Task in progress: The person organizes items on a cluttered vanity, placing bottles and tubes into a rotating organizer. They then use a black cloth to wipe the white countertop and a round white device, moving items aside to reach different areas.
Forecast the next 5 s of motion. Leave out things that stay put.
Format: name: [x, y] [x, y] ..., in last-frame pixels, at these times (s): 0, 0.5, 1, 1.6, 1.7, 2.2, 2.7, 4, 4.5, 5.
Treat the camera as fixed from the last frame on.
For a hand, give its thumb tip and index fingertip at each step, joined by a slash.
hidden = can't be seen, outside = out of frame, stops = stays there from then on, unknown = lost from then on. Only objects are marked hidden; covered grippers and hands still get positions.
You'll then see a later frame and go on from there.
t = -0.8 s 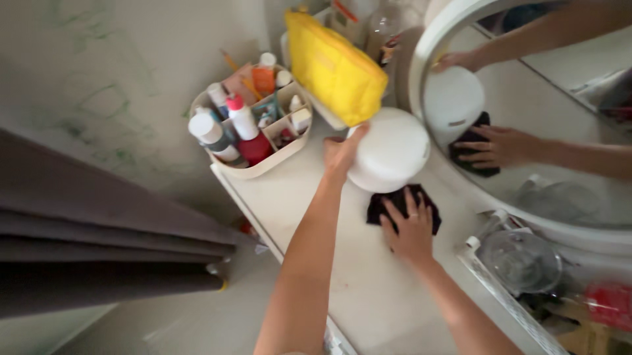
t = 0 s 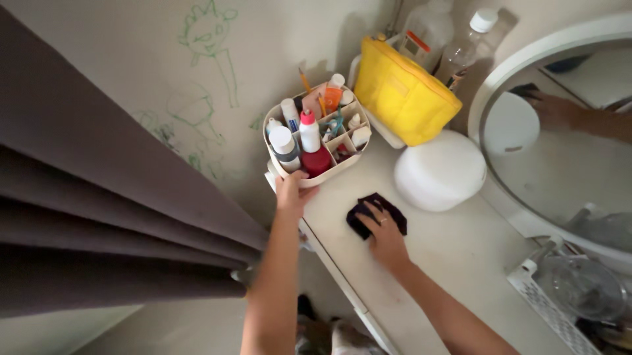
beige organizer with bottles and tubes: [317, 136] [274, 159] [205, 185] [211, 168] [218, 167] [244, 149] [251, 138] [251, 138] [252, 141] [287, 133]
black cloth: [376, 217] [365, 183] [307, 139] [303, 146] [315, 148] [325, 166] [316, 179] [352, 143] [361, 130] [342, 185]
left hand: [304, 173]/[299, 168] [252, 206]/[254, 199] [185, 242]/[191, 241] [192, 225]/[199, 226] [199, 220]/[204, 221] [218, 195]/[224, 198] [231, 184]/[243, 187] [223, 184]/[232, 189] [224, 184]/[232, 188] [266, 176]/[272, 178]
right hand: [376, 236]/[358, 213] [347, 194]/[349, 175] [290, 151]/[293, 132] [288, 160]/[284, 143] [302, 163]/[296, 146] [313, 183]/[305, 168] [304, 193]/[298, 176] [338, 151]/[338, 135] [349, 133]/[356, 119] [325, 200]/[323, 182]

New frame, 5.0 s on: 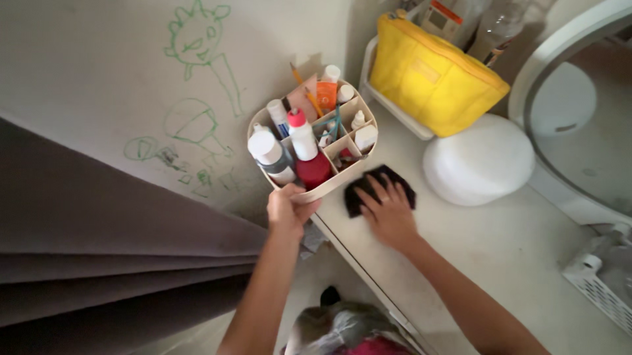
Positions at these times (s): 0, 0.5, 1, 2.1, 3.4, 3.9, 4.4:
beige organizer with bottles and tubes: [313, 140] [338, 135] [333, 144] stops
black cloth: [379, 191] [399, 190] [353, 212] [485, 318] [439, 277] [481, 345] outside
left hand: [296, 189]/[302, 190] [331, 185]/[318, 180] [310, 199]/[312, 194] [420, 281]/[398, 258] [426, 287]/[404, 264] [501, 351]/[498, 314] outside
right hand: [362, 209]/[358, 189] [381, 205]/[378, 184] [339, 228]/[329, 209] [474, 339]/[461, 318] [427, 310]/[415, 289] outside outside

